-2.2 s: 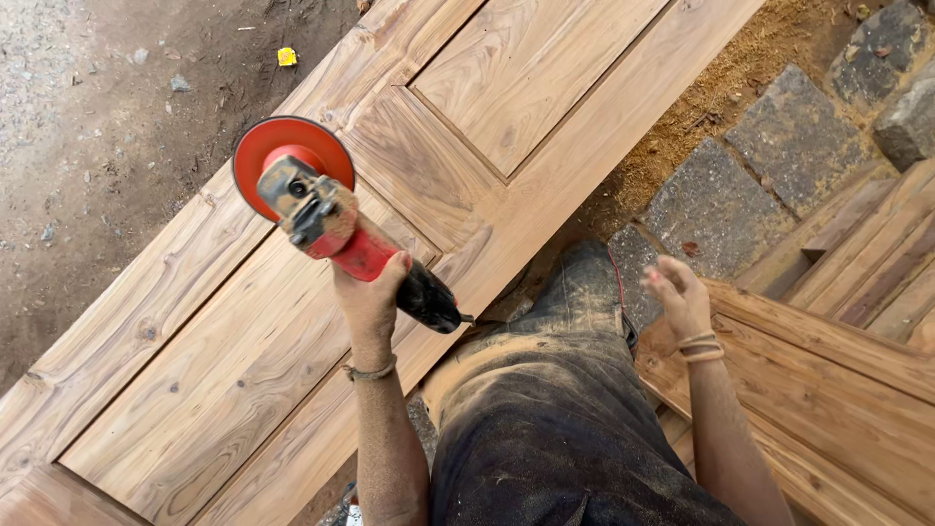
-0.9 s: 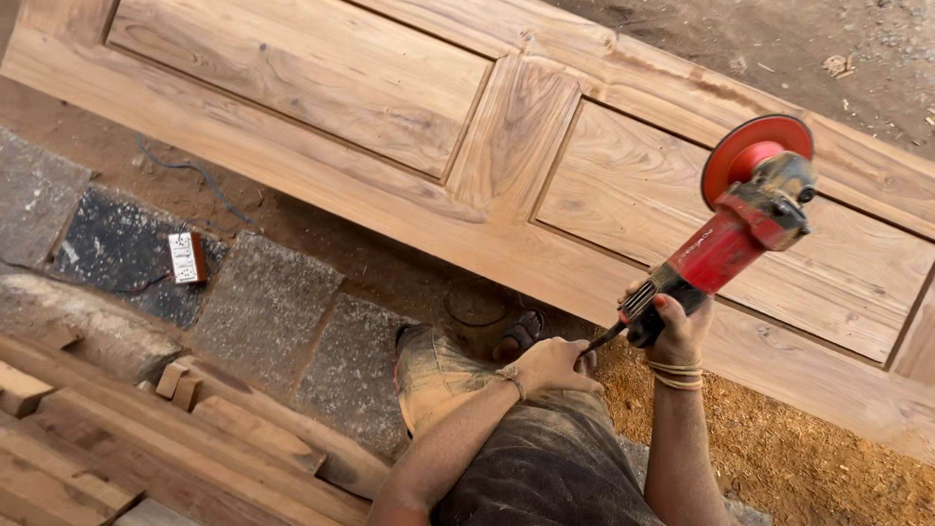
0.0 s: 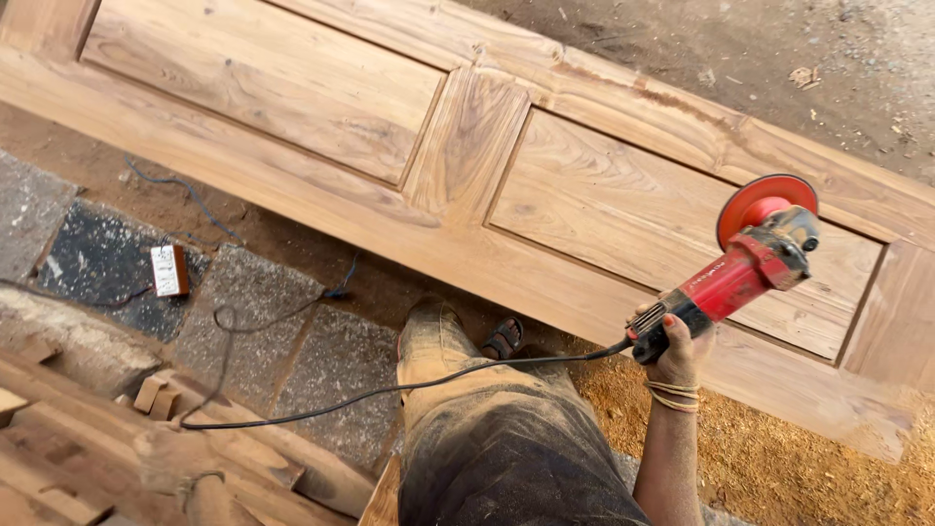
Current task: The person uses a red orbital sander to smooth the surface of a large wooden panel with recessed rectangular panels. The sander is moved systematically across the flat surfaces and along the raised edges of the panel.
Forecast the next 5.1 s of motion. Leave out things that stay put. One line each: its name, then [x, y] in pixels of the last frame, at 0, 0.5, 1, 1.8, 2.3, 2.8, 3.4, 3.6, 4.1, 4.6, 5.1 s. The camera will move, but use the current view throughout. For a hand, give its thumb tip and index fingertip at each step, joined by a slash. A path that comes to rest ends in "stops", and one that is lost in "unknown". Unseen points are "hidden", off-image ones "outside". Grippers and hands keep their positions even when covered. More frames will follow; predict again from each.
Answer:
red orbital sander: [736, 273] [603, 160] [512, 124] [467, 41] [395, 41] [466, 85] [589, 166] [642, 197] [613, 187] [393, 87] [472, 73]
black power cord: [387, 390] [510, 298] [491, 249] [448, 197] [419, 196] [461, 228] [552, 299] [569, 321] [509, 300] [391, 206] [420, 203]
left hand: [166, 420]/[163, 433] [430, 257]/[421, 261] [522, 161]/[518, 151] [483, 75]/[478, 75] [419, 58]/[416, 60] [491, 104]/[484, 101] [609, 202]/[596, 197] [655, 234]/[638, 229] [615, 223]/[592, 218] [407, 110]/[407, 106] [477, 96]/[475, 101]
right hand: [668, 315]/[670, 295] [551, 216]/[564, 205] [495, 197]/[516, 169] [447, 97]/[477, 69] [402, 98]/[427, 54] [468, 143]/[495, 96] [575, 219]/[613, 169] [619, 244]/[639, 225] [573, 230]/[601, 209] [380, 141]/[419, 104] [443, 126]/[481, 98]

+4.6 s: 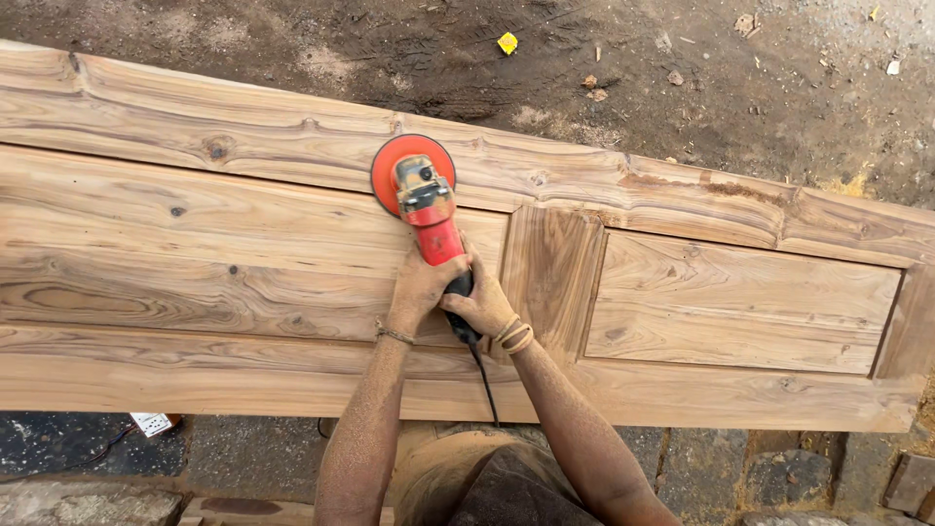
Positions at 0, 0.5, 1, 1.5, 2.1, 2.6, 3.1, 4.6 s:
red orbital sander: [430, 222] [531, 194] [424, 203] [516, 203] [575, 219] [685, 249] [747, 288] [541, 249]
black power cord: [488, 392] [515, 375] [491, 387] [528, 388] [561, 394] [636, 403] [657, 419] [577, 411]
left hand: [466, 260]/[451, 240] [556, 239]/[534, 221] [464, 235]/[453, 220] [549, 245]/[533, 229] [604, 263]/[577, 237] [707, 297]/[687, 273] [759, 333]/[710, 307] [581, 282]/[553, 263]
right hand: [439, 301]/[464, 233] [517, 276]/[544, 220] [446, 280]/[462, 212] [517, 283]/[542, 219] [568, 294]/[598, 234] [669, 317]/[694, 272] [720, 339]/[735, 321] [552, 323]/[569, 261]

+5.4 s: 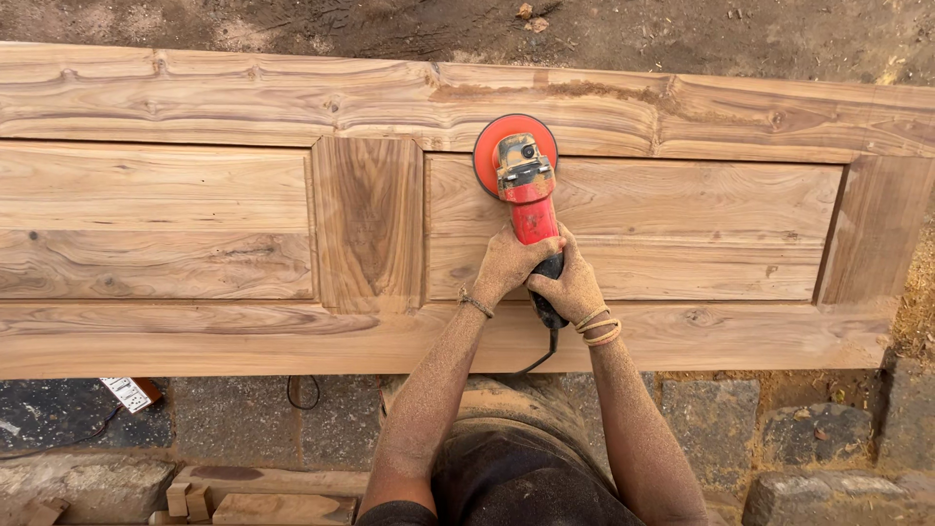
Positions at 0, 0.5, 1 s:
red orbital sander: [529, 203] [664, 237] [448, 205]
black power cord: [541, 359] [579, 374] [441, 354]
left hand: [564, 245]/[542, 225] [676, 282]/[637, 256] [467, 244]/[446, 228]
right hand: [528, 278]/[554, 220] [632, 292]/[646, 271] [434, 271]/[450, 248]

